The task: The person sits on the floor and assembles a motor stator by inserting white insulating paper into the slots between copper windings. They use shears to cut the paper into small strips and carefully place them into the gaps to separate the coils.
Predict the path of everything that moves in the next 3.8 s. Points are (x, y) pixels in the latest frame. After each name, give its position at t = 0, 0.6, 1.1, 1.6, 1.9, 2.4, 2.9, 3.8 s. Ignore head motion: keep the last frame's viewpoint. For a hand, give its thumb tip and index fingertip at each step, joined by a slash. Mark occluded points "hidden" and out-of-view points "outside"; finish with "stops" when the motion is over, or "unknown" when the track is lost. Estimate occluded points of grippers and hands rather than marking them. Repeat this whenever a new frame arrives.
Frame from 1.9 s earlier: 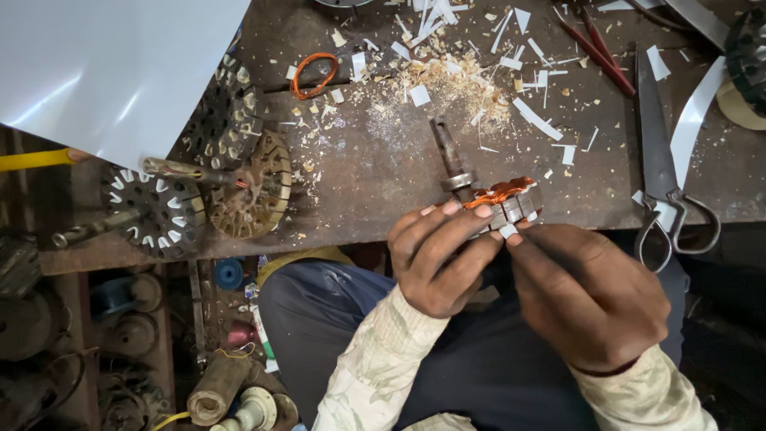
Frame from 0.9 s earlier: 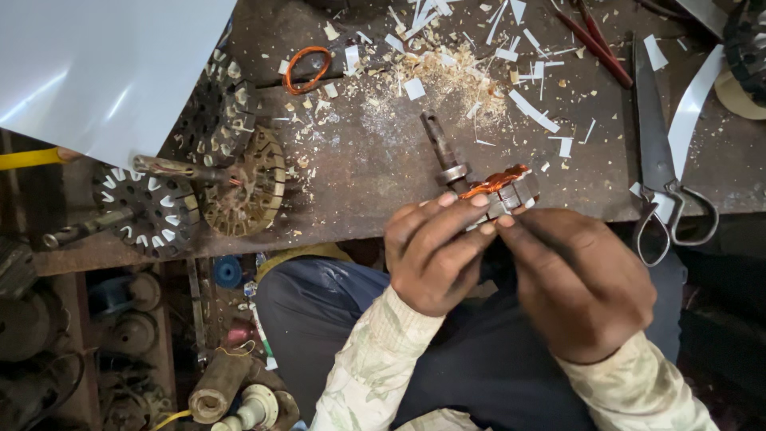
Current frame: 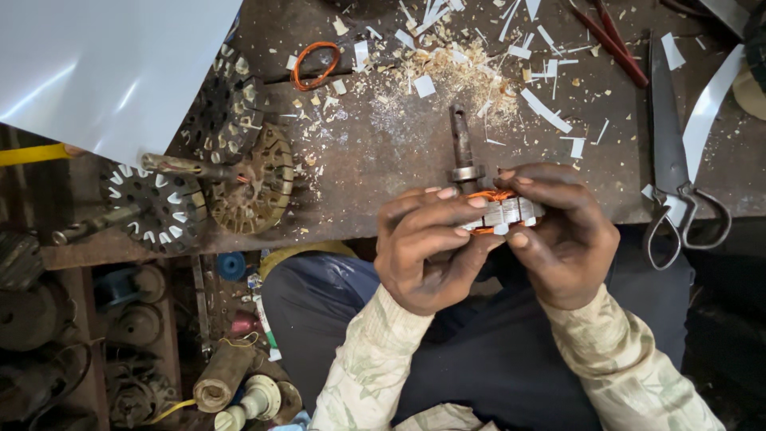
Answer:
copper-wound motor stator with shaft: (481, 213) (484, 231) (475, 258) (475, 256) (476, 245) (510, 195) (479, 211) (472, 204)
left hand: (499, 231)/(453, 233) (503, 251)/(461, 214) (485, 314)/(487, 267) (487, 314)/(488, 265) (497, 298)/(499, 243) (481, 228)/(466, 166) (485, 231)/(452, 164) (473, 228)/(450, 165)
right hand: (510, 234)/(523, 191) (515, 252)/(528, 204) (492, 300)/(521, 251) (494, 301)/(524, 256) (504, 277)/(530, 232) (586, 203)/(577, 169) (552, 209)/(573, 186) (498, 222)/(504, 217)

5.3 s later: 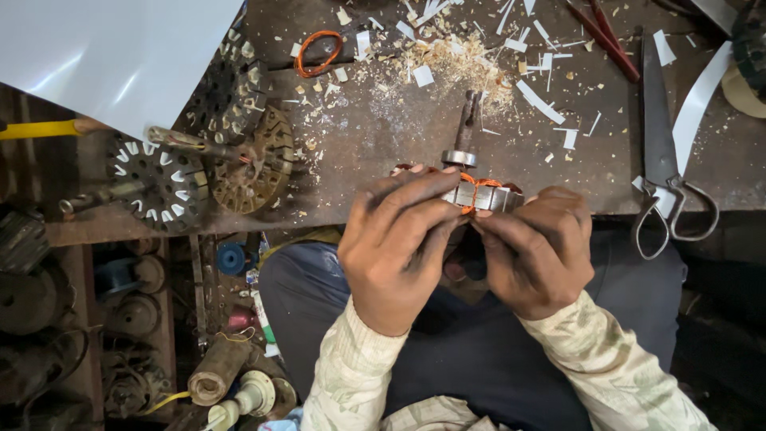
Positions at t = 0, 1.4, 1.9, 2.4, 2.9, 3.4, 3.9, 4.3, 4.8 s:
copper-wound motor stator with shaft: (458, 194) (460, 190) (463, 189) (466, 162) (486, 191) stops
large metal shears: (659, 159) (659, 159) (659, 159) (659, 159) (659, 159) (675, 162) (740, 315) (616, 299) (603, 266)
long white paper strip: (693, 105) (693, 105) (693, 105) (693, 105) (693, 105) (693, 105) (693, 105) (627, 113) (644, 140)
left hand: (450, 215)/(448, 205) (452, 207)/(451, 206) (449, 211)/(456, 209) (448, 137)/(438, 116) (447, 213)/(424, 201) (618, 247)/(628, 219) (649, 211)/(681, 197) (589, 148)/(586, 131) (584, 163)/(579, 144)
right hand: (476, 217)/(488, 215) (478, 214)/(485, 211) (503, 210)/(491, 208) (541, 185)/(557, 143) (660, 201)/(688, 178) (658, 210)/(704, 167) (747, 363)/(676, 293) (651, 356)/(574, 272) (580, 307)/(575, 240)

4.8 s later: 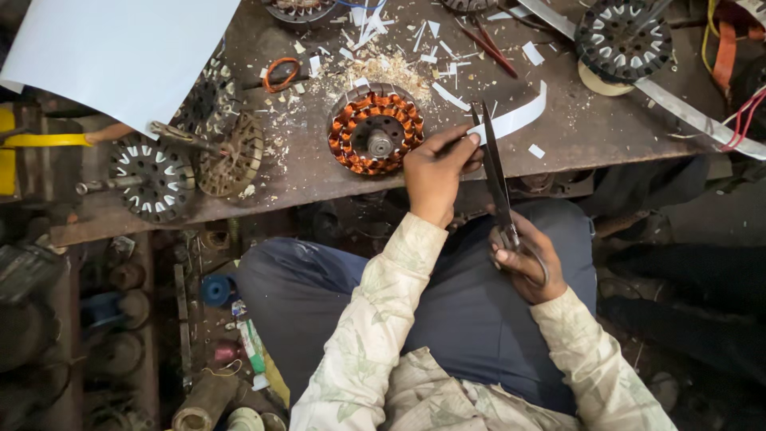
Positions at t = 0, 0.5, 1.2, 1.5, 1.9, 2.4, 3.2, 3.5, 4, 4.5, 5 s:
small white paper insert: hidden hidden (468, 141) (464, 139) (463, 139) (462, 142) (454, 145) (454, 145) (451, 145) (451, 148) (458, 145)
left hand: (474, 140)/(470, 129) (468, 141)/(465, 131) (463, 145)/(457, 132) (459, 144)/(455, 133) (459, 143)/(454, 134) (457, 146)/(454, 132) (449, 150)/(443, 140) (451, 151)/(446, 142) (447, 151)/(443, 143) (446, 154)/(442, 135) (456, 154)/(449, 140)
right hand: (497, 255)/(491, 209) (492, 258)/(490, 210) (506, 258)/(488, 213) (496, 261)/(485, 214) (493, 261)/(487, 215) (492, 260)/(485, 217) (495, 270)/(482, 220) (491, 270)/(481, 219) (486, 264)/(480, 221) (497, 267)/(483, 219) (492, 273)/(480, 223)

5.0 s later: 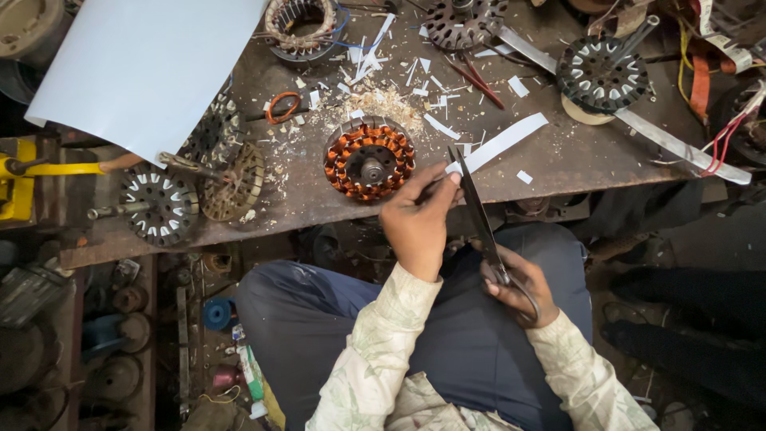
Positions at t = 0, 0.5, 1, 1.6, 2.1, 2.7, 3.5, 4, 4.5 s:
large metal shears: (487, 242) (487, 243) (500, 163) (486, 137) stops
small white paper insert: (454, 170) (453, 172) (437, 247) (441, 239) (447, 244) (441, 241) (445, 240) stops
left hand: (452, 178)/(444, 165) (452, 179)/(445, 166) (437, 248)/(431, 243) (436, 240)/(437, 231) (439, 242)/(445, 240) (432, 238)/(433, 236) (440, 240)/(441, 238) stops
right hand: (490, 292)/(478, 244) (484, 290)/(478, 248) (500, 195)/(520, 169) (450, 250)/(453, 233) (453, 255)/(451, 242) (448, 247)/(447, 239) (451, 245)/(452, 239) (458, 245)/(462, 236) (453, 250)/(453, 241)

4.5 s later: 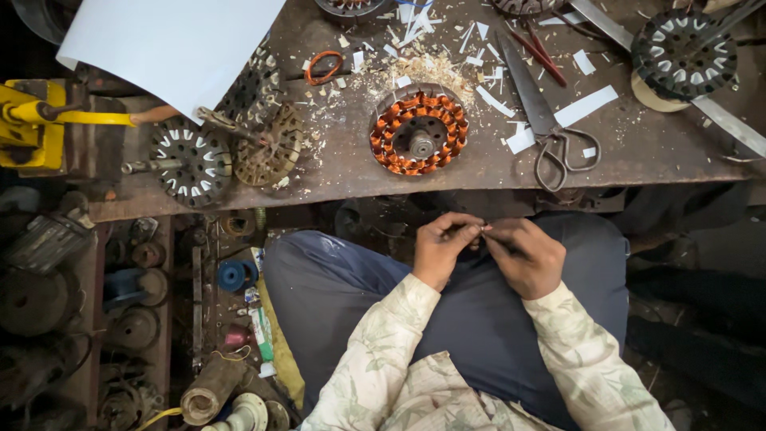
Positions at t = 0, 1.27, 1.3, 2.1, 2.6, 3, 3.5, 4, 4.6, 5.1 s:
copper-wound motor stator with shaft: (419, 132) (419, 132) (419, 132) (421, 128) (428, 145) (426, 147) (430, 147) (431, 146) (434, 149) (416, 128)
small white paper insert: (485, 227) hidden hidden (439, 134) (445, 153) (448, 159) (441, 149) (445, 144) (442, 140) (427, 134)
left hand: (475, 228)/(478, 222) (431, 159)/(409, 146) (426, 140)/(402, 122) (420, 144)/(418, 127) (424, 163)/(423, 149) (422, 166)/(425, 152) (424, 175)/(430, 151) (427, 175)/(435, 151) (433, 174)/(434, 154) (429, 147)/(399, 128)
right hand: (489, 238)/(492, 229) (504, 223)/(501, 213) (501, 220)/(498, 209) (446, 148)/(439, 132) (448, 163)/(454, 149) (451, 171)/(455, 154) (454, 159)/(451, 144) (456, 158)/(448, 137) (457, 146)/(446, 132) (448, 149)/(460, 119)

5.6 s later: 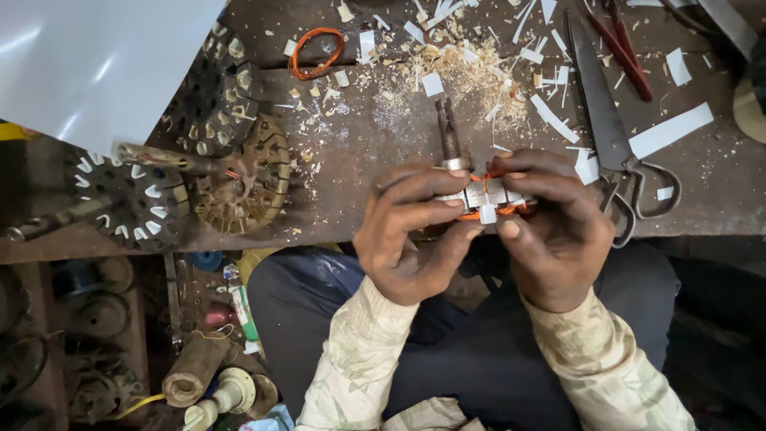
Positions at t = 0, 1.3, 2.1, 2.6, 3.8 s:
copper-wound motor stator with shaft: (470, 196) (472, 243) (474, 254) (473, 253) (449, 234)
left hand: (485, 220)/(450, 206) (499, 286)/(467, 257) (478, 312)/(489, 276) (474, 308)/(481, 269) (463, 158)/(472, 146)
right hand: (501, 222)/(514, 188) (505, 289)/(535, 254) (494, 308)/(535, 275) (488, 305)/(531, 276) (489, 296)/(520, 277)

